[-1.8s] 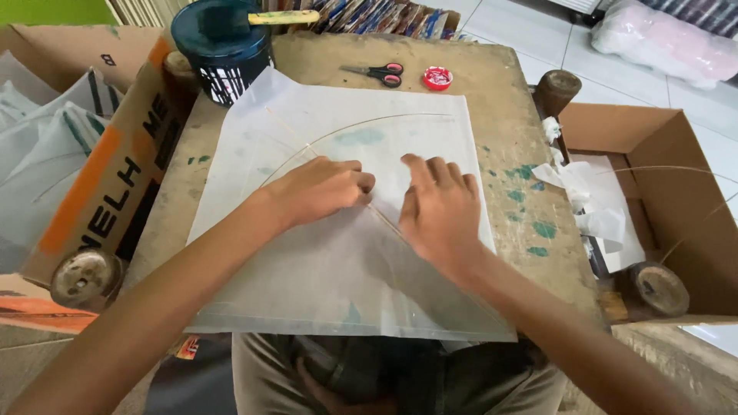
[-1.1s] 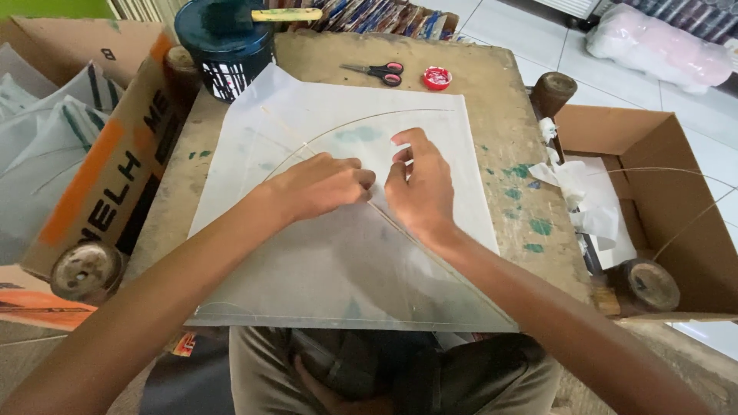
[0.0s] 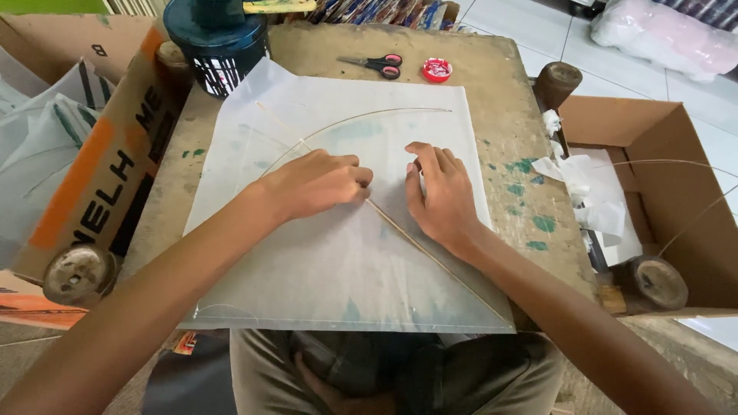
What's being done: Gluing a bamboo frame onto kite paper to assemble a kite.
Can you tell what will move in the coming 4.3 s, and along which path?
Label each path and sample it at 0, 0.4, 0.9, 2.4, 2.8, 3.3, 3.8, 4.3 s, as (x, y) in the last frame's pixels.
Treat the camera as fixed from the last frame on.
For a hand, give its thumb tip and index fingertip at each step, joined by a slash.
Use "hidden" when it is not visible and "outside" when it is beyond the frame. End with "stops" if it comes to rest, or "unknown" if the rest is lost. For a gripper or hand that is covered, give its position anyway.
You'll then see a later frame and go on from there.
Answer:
right hand: (415, 168)/(408, 152) (394, 219)/(389, 211) (397, 239)/(386, 236) (402, 262)/(392, 234) (391, 268)/(380, 232) (376, 278)/(362, 229) (374, 284)/(361, 229) (385, 276)/(382, 244)

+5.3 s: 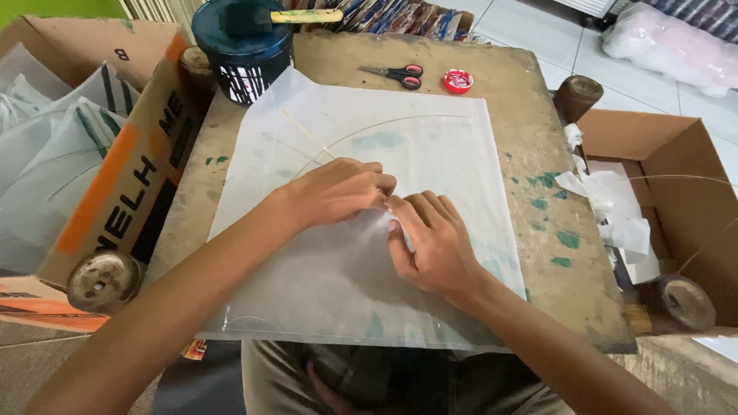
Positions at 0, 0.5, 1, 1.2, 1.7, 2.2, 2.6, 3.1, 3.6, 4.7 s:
bamboo kite frame: (384, 207) (385, 201) (379, 196) (380, 195) (378, 195) (376, 195) (377, 194) (383, 193) stops
left hand: (358, 202)/(370, 209) (371, 195)/(380, 205) (354, 138)/(368, 136) (299, 77)/(310, 66) (265, 111)/(252, 96) (274, 104)/(260, 90) (308, 108)/(257, 89) (312, 120)/(299, 120) (301, 104)/(319, 85) (298, 103)/(312, 91)
right hand: (398, 222)/(385, 210) (408, 226)/(412, 192) (400, 223)/(402, 190) (399, 219)/(402, 189) (399, 218)/(401, 193) (399, 217)/(396, 196) (397, 216)/(392, 199) (398, 214)/(393, 203) (400, 214)/(395, 206) (402, 213)/(397, 209)

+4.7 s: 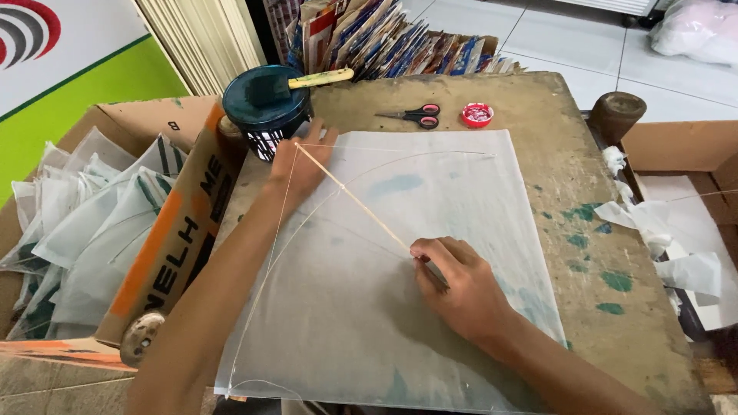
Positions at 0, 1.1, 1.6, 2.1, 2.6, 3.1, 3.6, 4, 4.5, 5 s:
left hand: (317, 154)/(329, 142) (411, 270)/(439, 237) (376, 242)/(391, 195) (424, 315)/(439, 251) (393, 257)/(407, 192) (323, 169)/(318, 160) (281, 158)/(271, 153) (275, 157)/(277, 154) (282, 159)/(291, 160) (281, 159)/(291, 158)

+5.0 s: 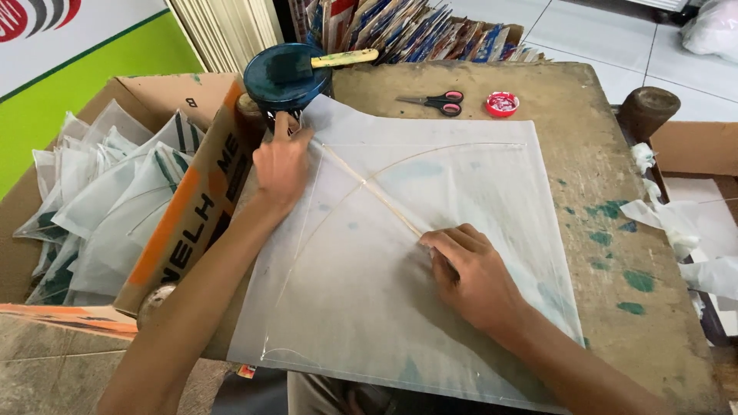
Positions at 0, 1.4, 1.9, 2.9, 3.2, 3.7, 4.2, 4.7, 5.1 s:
left hand: (301, 140)/(312, 141) (300, 128)/(305, 124) (302, 115)/(302, 114) (400, 249)/(418, 219) (395, 242)/(410, 232) (386, 234)/(400, 238) (368, 223)/(388, 220) (356, 210)/(372, 208) (353, 213)/(374, 208)
right hand: (434, 251)/(418, 246) (436, 254)/(416, 241) (436, 255)/(416, 243) (444, 258)/(429, 220) (445, 260)/(429, 219) (442, 263)/(428, 223) (436, 265)/(420, 230) (437, 262)/(418, 229) (441, 264)/(400, 225)

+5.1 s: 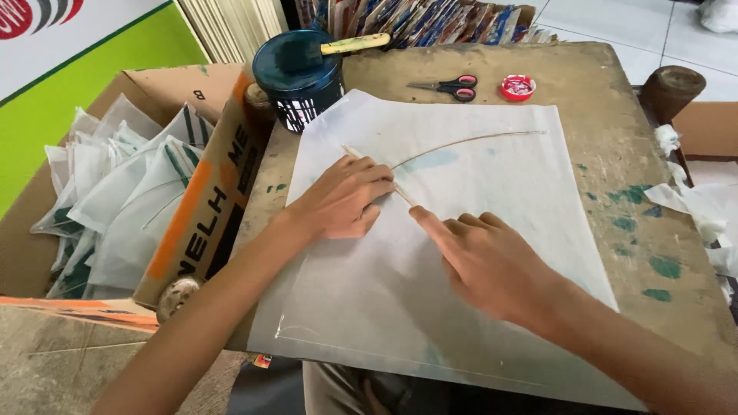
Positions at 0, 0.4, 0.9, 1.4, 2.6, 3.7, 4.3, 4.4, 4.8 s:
left hand: (366, 203)/(387, 197) (364, 203)/(387, 196) (377, 217)/(383, 199) (382, 222)/(386, 196) (343, 183)/(355, 162) (352, 186)/(357, 173) (370, 169)/(358, 171) stops
right hand: (457, 253)/(415, 214) (446, 234)/(417, 200) (400, 160)/(406, 130) (412, 189)/(402, 159) (398, 205)/(380, 166) (396, 215)/(376, 166) (413, 212)/(390, 157) (418, 213)/(390, 164) (440, 205)/(406, 161)

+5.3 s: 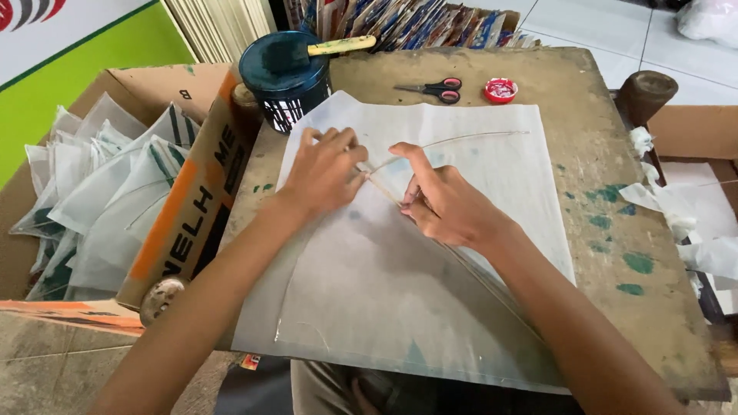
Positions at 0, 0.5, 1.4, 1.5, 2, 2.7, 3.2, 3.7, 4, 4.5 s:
bamboo kite frame: (415, 222) (414, 224) (417, 225) (413, 227) (409, 239) (409, 244) (413, 245) (416, 246) (420, 244) (437, 239)
white translucent kite paper sheet: (413, 222) (411, 223) (414, 220) (410, 220) (400, 228) (393, 234) (401, 234) stops
left hand: (361, 174)/(362, 167) (379, 204)/(389, 207) (465, 137)/(465, 127) (467, 136)/(467, 129) (468, 139)/(468, 138) (468, 140)/(470, 138) (469, 145)/(469, 145) (484, 155)/(473, 145) (503, 176)/(489, 127) (513, 252)/(552, 128)
right hand: (412, 203)/(390, 159) (418, 201)/(397, 155) (526, 128)/(546, 107) (539, 126)/(558, 108) (542, 114)/(558, 98) (522, 117)/(545, 87) (527, 112)/(550, 84) (529, 107)/(542, 85) (527, 107)/(540, 82) (522, 102)/(546, 78)

